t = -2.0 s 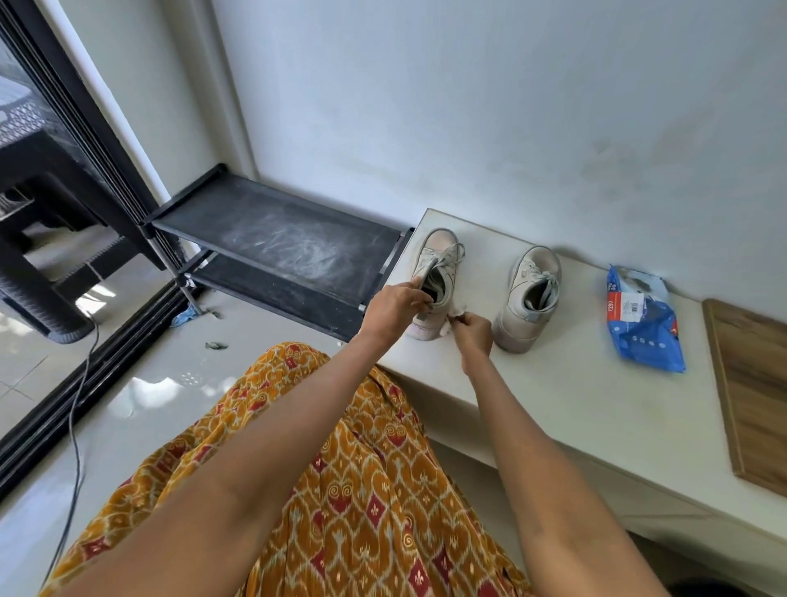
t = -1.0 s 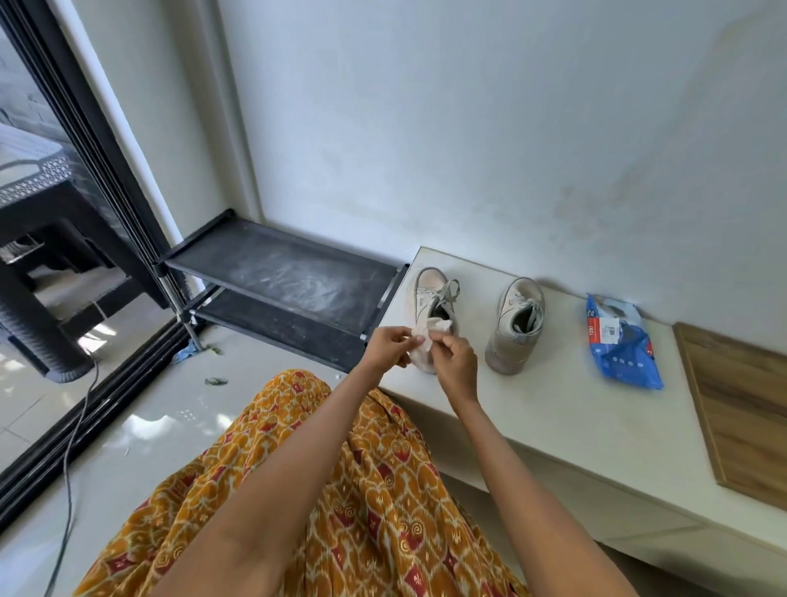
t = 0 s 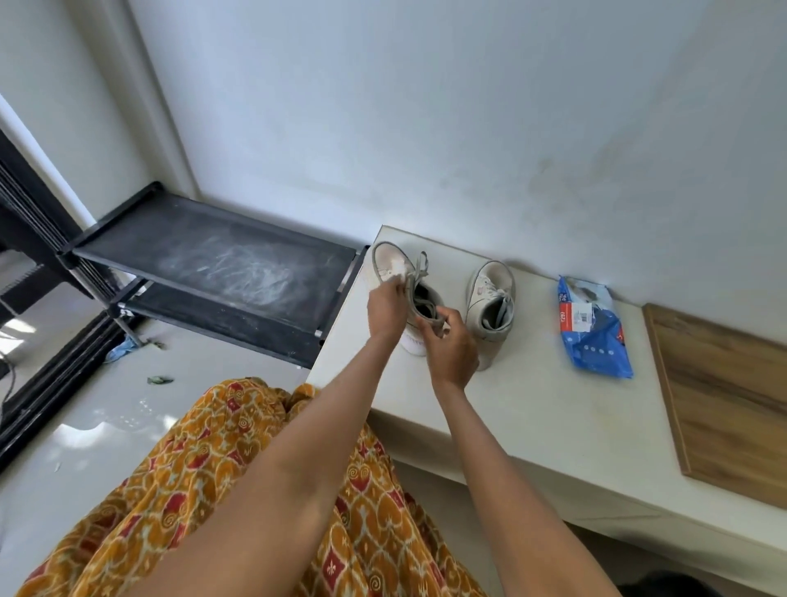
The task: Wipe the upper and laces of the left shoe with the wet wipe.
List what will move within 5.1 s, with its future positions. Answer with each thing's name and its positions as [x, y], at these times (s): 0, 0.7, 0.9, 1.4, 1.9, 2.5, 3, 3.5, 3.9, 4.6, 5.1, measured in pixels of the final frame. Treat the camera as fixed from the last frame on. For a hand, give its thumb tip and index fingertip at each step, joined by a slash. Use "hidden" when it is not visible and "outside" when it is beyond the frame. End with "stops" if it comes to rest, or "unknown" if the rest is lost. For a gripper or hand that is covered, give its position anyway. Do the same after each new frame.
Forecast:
beige lace-up sneaker: [408, 292] [409, 291] [403, 290] [407, 292] [404, 294] [398, 298] [409, 302] [409, 309] [411, 304] [366, 313] [368, 310]
white wet wipe: [396, 277] [403, 281] [402, 304] [368, 271] [392, 321] [367, 317] [383, 346] [418, 370] [423, 360] [405, 325] [417, 307]
left hand: [397, 285]/[403, 293] [408, 292]/[407, 282] [403, 328]/[403, 308] [384, 278]/[380, 276] [394, 326]/[397, 327] [364, 317]/[365, 315] [382, 346]/[381, 342] [408, 366]/[410, 363] [414, 346]/[407, 332] [311, 318]/[311, 321] [328, 331]/[342, 312]
right hand: [421, 317]/[438, 311] [420, 318]/[436, 312] [418, 317]/[434, 312] [418, 318]/[433, 313] [416, 319]/[430, 314] [404, 334]/[414, 320] [393, 338]/[402, 332] [427, 365]/[428, 345] [426, 347]/[423, 349] [422, 326]/[418, 311] [416, 309]/[416, 301]

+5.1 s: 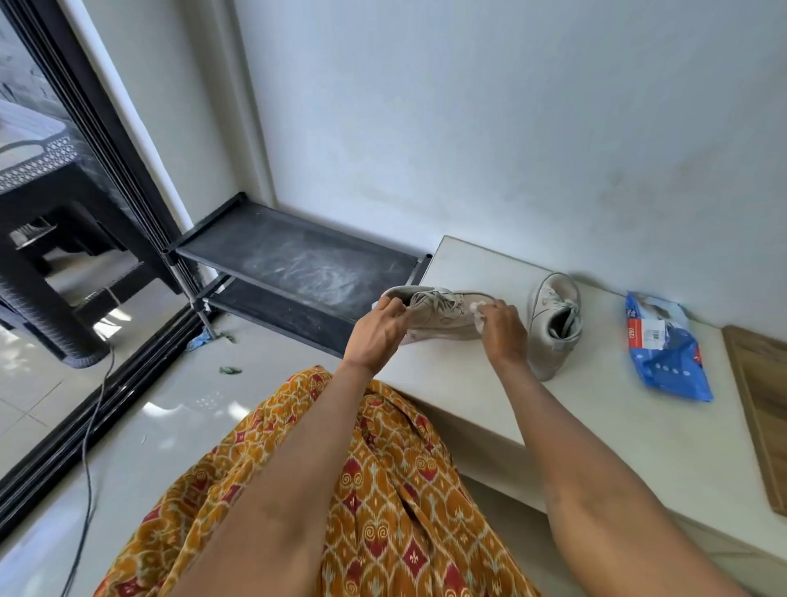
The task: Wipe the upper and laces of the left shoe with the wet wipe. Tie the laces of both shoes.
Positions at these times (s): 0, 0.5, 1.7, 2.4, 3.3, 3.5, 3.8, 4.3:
beige lace-up sneaker: [437, 313] [436, 312] [450, 313] [446, 328] [470, 317] [474, 323] [483, 327] [483, 327]
white wet wipe: [481, 314] [438, 288] [449, 350] [469, 356] [467, 384] [465, 391] [552, 387] [678, 433]
left hand: [398, 330]/[413, 312] [413, 323]/[418, 312] [429, 317]/[432, 321] [410, 333]/[409, 339] [458, 343]/[464, 345] [459, 347]/[462, 350] [541, 360]/[529, 352] [647, 402]/[649, 421]
right hand: [480, 315]/[480, 308] [447, 297]/[438, 296] [448, 346]/[438, 349] [475, 347]/[471, 358] [468, 381]/[455, 387] [475, 382]/[459, 384] [551, 375]/[556, 379] [671, 435]/[658, 427]

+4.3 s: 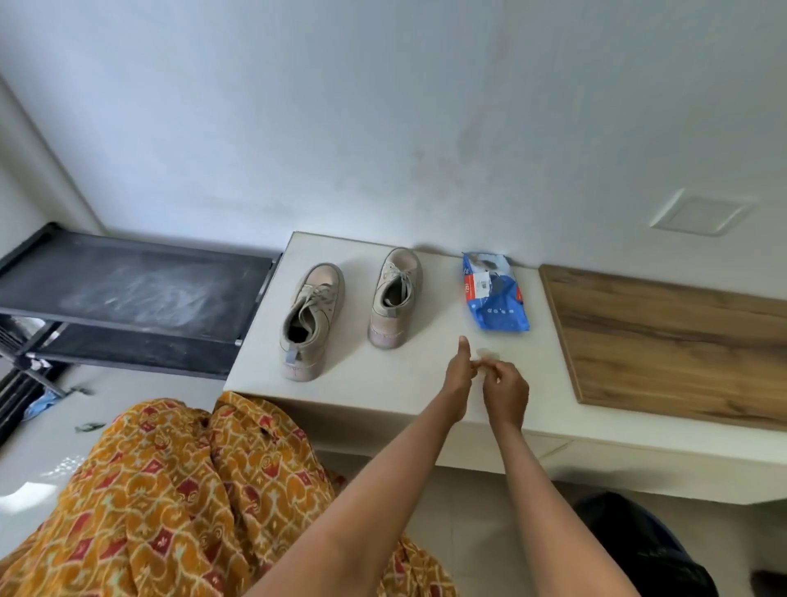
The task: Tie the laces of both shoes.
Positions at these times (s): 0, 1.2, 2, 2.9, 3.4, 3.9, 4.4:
beige lace-up sneaker: [395, 298] [377, 340] [368, 359] [360, 361] [352, 358] stops
white wet wipe: [484, 361] [475, 374] stops
left hand: [465, 342]/[477, 358] [378, 316]/[376, 302] [365, 326]/[369, 328] [370, 281]/[360, 299] [344, 269]/[329, 283] [349, 318]/[358, 312] [354, 330]/[349, 328]
right hand: [493, 364]/[485, 360] [394, 322]/[396, 316] [382, 325]/[376, 331] [383, 300]/[377, 335] [433, 279]/[403, 286] [396, 312]/[390, 319] [383, 347]/[394, 353]

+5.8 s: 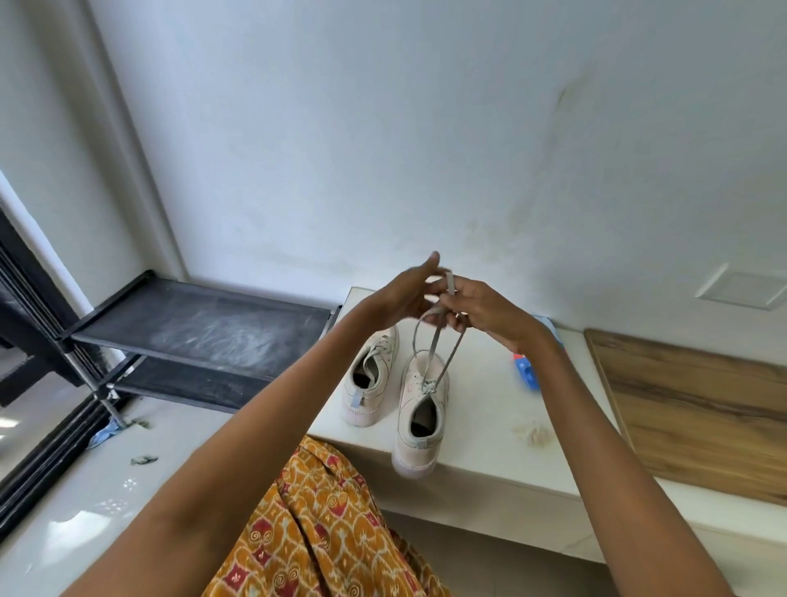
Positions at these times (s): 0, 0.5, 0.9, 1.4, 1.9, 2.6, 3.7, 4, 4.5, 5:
left hand: [443, 258]/[458, 286] [440, 321]/[452, 314] [394, 309]/[404, 308] [418, 375]/[417, 373] [432, 396]/[422, 389] [435, 397]/[425, 394] [431, 387]/[425, 393] [431, 387]/[427, 394] [427, 388]/[426, 396] [431, 395]/[424, 394]
right hand: [440, 297]/[425, 295] [448, 311]/[445, 308] [488, 346]/[480, 336] [503, 390]/[494, 381] [443, 402]/[446, 405] [461, 373]/[463, 386] [445, 375]/[446, 390] [488, 333]/[485, 352] [435, 398]/[429, 391] [435, 393]/[434, 391]

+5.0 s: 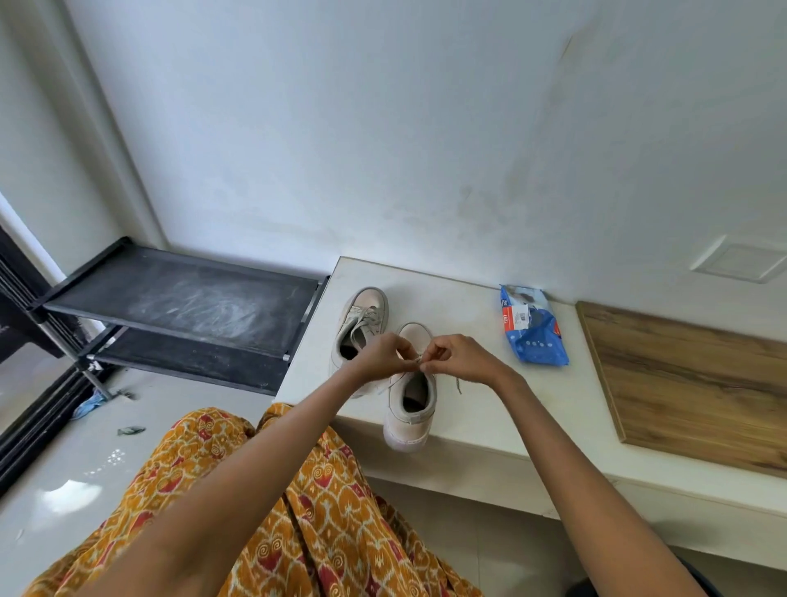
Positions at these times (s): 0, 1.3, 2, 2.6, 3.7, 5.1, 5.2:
left hand: [420, 367]/[412, 366] [424, 362]/[419, 364] [422, 360]/[422, 357] [421, 361]/[421, 361] [396, 307]/[402, 334] [418, 369]/[418, 367] [422, 369]/[421, 369]
right hand: [424, 365]/[422, 363] [437, 351]/[437, 369] [424, 352]/[415, 340] [445, 352]/[452, 359] [427, 369]/[423, 362] stops

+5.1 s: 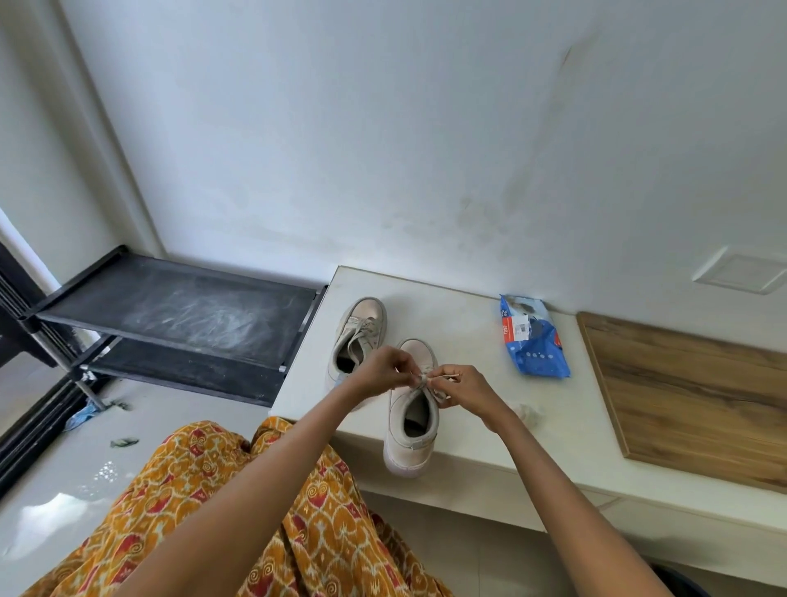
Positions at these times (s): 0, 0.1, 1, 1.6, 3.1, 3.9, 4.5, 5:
left hand: [417, 382]/[416, 380] [420, 383]/[419, 383] [415, 378]/[410, 386] [407, 382]/[415, 382] [394, 369]/[409, 356] [420, 379]/[416, 384] [412, 380]/[403, 389] [416, 380]/[407, 391]
right hand: [428, 381]/[423, 379] [427, 380]/[422, 379] [424, 382]/[429, 381] [424, 383]/[434, 382] [424, 382]/[420, 373] [437, 371]/[437, 390] [439, 393]/[443, 398] [437, 387]/[443, 401]

